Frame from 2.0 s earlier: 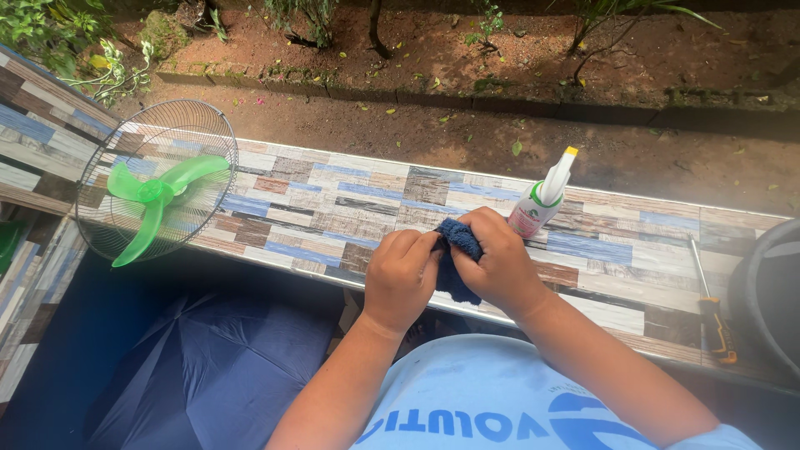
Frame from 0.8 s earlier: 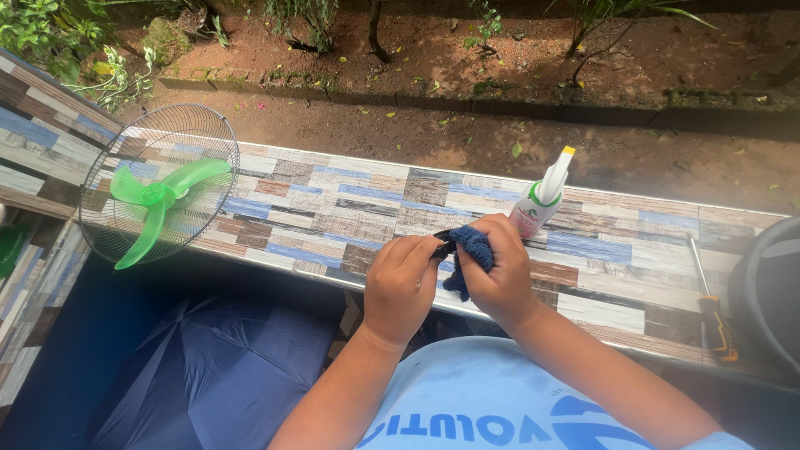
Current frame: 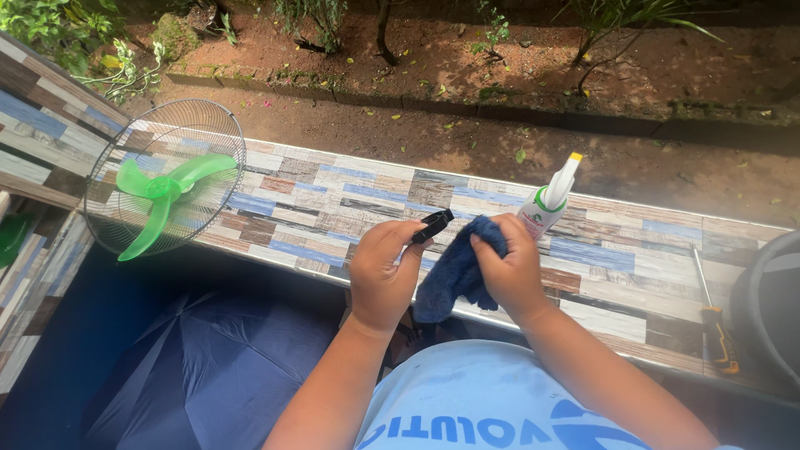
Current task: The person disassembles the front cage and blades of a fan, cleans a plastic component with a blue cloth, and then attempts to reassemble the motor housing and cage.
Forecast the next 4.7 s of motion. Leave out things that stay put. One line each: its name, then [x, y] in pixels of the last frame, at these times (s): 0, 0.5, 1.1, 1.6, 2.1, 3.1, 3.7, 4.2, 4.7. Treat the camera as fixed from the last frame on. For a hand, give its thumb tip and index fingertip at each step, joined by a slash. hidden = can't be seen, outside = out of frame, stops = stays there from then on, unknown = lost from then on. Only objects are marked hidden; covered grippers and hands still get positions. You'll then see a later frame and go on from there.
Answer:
dark blue cloth: [460, 266] [485, 246] [474, 258] [461, 250] [456, 278] [494, 253] [481, 270] [461, 236] [485, 272]
black plastic ring nut: [431, 226] [437, 240] [444, 251] [440, 248] [426, 225] [458, 243] [462, 248] [445, 243] [457, 255]
left hand: [425, 238]/[423, 224] [432, 250]/[427, 237] [441, 266]/[437, 230] [438, 257]/[441, 240] [417, 239]/[416, 224] [442, 256]/[456, 248] [475, 286]/[449, 221] [467, 274]/[442, 216] [457, 277]/[472, 230]
right hand: [470, 239]/[474, 231] [479, 228]/[480, 216] [465, 265]/[461, 246] [456, 254]/[454, 238] [458, 256]/[461, 246] [508, 225]/[500, 208] [492, 236]/[482, 222] [474, 256]/[464, 224] [491, 225]/[471, 226]

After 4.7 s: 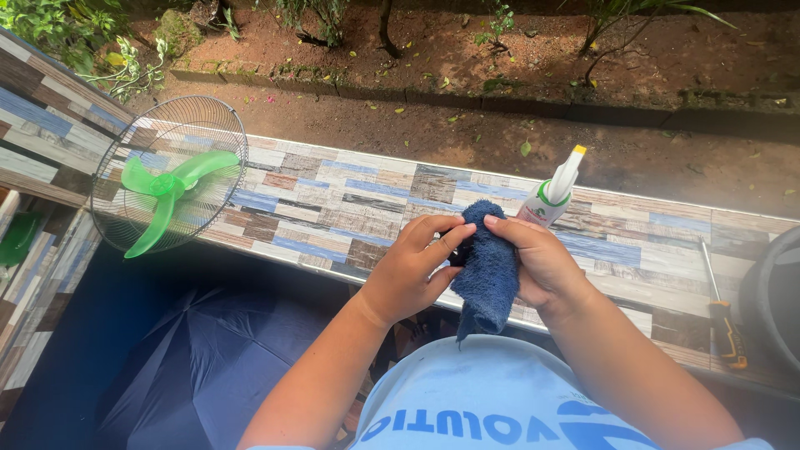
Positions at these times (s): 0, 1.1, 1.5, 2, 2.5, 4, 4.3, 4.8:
dark blue cloth: [486, 267] [446, 254] [461, 282] [491, 229] [448, 283] [497, 383] [497, 383] hidden
black plastic ring nut: [458, 250] [435, 230] [430, 222] [417, 244] [426, 232] outside outside outside
left hand: [458, 273]/[473, 225] [417, 217]/[441, 224] [428, 224]/[431, 213] [389, 211]/[421, 222] [410, 215]/[423, 215] outside outside outside
right hand: [492, 220]/[472, 221] [450, 266]/[437, 237] [461, 250]/[451, 239] [498, 234]/[503, 205] [455, 277]/[444, 258] outside outside outside

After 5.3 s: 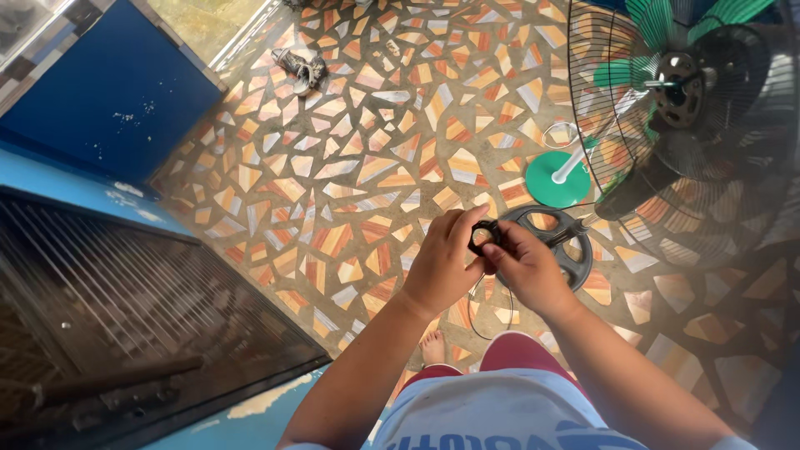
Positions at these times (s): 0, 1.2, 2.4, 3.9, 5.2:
black plastic ring nut: [485, 238] [558, 148] [577, 98] [589, 105] [567, 129]
black wire rear fan cage: [688, 106] [613, 104] [636, 111] [661, 118] [663, 130]
left hand: [488, 258]/[482, 206] outside outside outside outside
right hand: [488, 248]/[485, 224] [568, 132]/[568, 139] [574, 87]/[632, 91] [592, 94]/[637, 90] [568, 118]/[591, 131]

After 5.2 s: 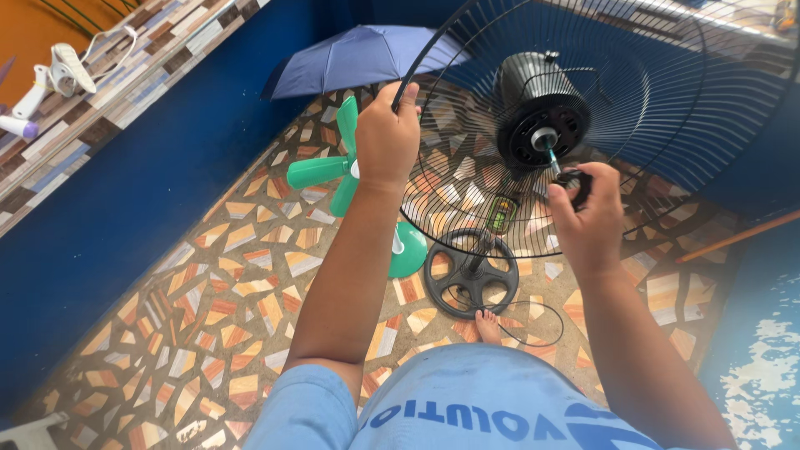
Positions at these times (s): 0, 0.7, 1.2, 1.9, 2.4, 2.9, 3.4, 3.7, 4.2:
black plastic ring nut: [571, 190] [554, 140] [558, 132] [556, 137] [554, 139] stops
black wire rear fan cage: [562, 119] [571, 109] [582, 111] [578, 117] [575, 117] stops
right hand: [558, 188]/[582, 169] [531, 152]/[571, 117] [529, 138]/[575, 118] [539, 146]/[577, 112] [530, 147]/[570, 115] [530, 143]/[573, 115] [529, 150]/[570, 120] [528, 149]/[572, 119] [519, 147]/[572, 121]

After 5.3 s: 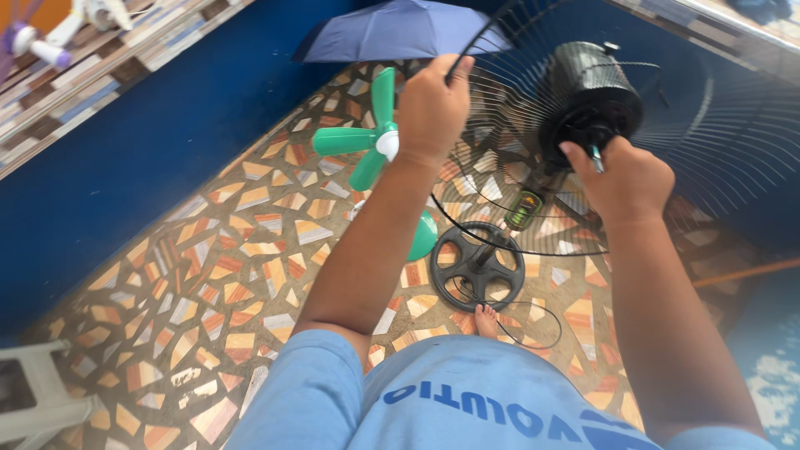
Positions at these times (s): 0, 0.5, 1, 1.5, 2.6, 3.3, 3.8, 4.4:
black plastic ring nut: [592, 138] [590, 138] [586, 137] [588, 135] [584, 146] [574, 150] [571, 147] [564, 143]
left hand: [470, 57]/[463, 62] [465, 59]/[460, 63] [461, 59]/[456, 63] [461, 58]/[455, 62] [355, 127]/[332, 88] [438, 146]/[408, 78] [427, 121]/[437, 108] [418, 120]/[427, 109]
right hand: [567, 150]/[608, 172] [561, 153]/[619, 127] [554, 160]/[573, 178] [558, 171]/[581, 186] [571, 158]/[588, 128] [548, 161]/[592, 162] [547, 159]/[592, 137] [538, 157]/[590, 143]

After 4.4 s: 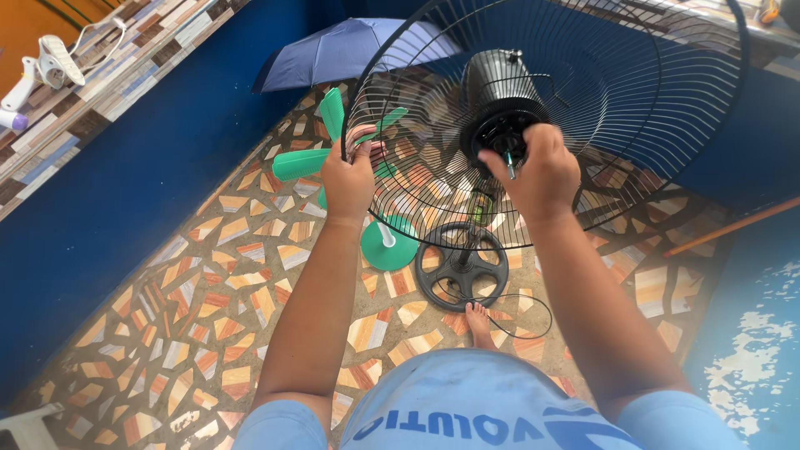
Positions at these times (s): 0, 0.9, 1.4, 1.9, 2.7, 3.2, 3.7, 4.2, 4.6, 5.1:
black plastic ring nut: [505, 143] [513, 140] [505, 124] [505, 79] [535, 44] [549, 47] [566, 24] stops
black wire rear fan cage: [528, 115] [538, 116] [534, 126] [542, 121] [552, 117] [550, 106] [563, 110] [562, 101] [556, 142] [498, 122]
left hand: [367, 139]/[374, 127] [368, 146]/[381, 126] [427, 119]/[431, 66] [489, 125]/[541, 69] [498, 120]/[541, 60] [505, 106]/[545, 60] [498, 132]/[562, 66] [509, 122]/[558, 63] [464, 102]/[474, 45] [339, 182]/[345, 145]
right hand: [484, 159]/[529, 139] [493, 141]/[528, 128] [490, 151]/[522, 135] [496, 136]/[533, 126] [511, 147]/[541, 110] [506, 138]/[549, 108] [505, 135]/[575, 88] [497, 135]/[576, 92] [513, 184]/[590, 151] [516, 178]/[518, 166]

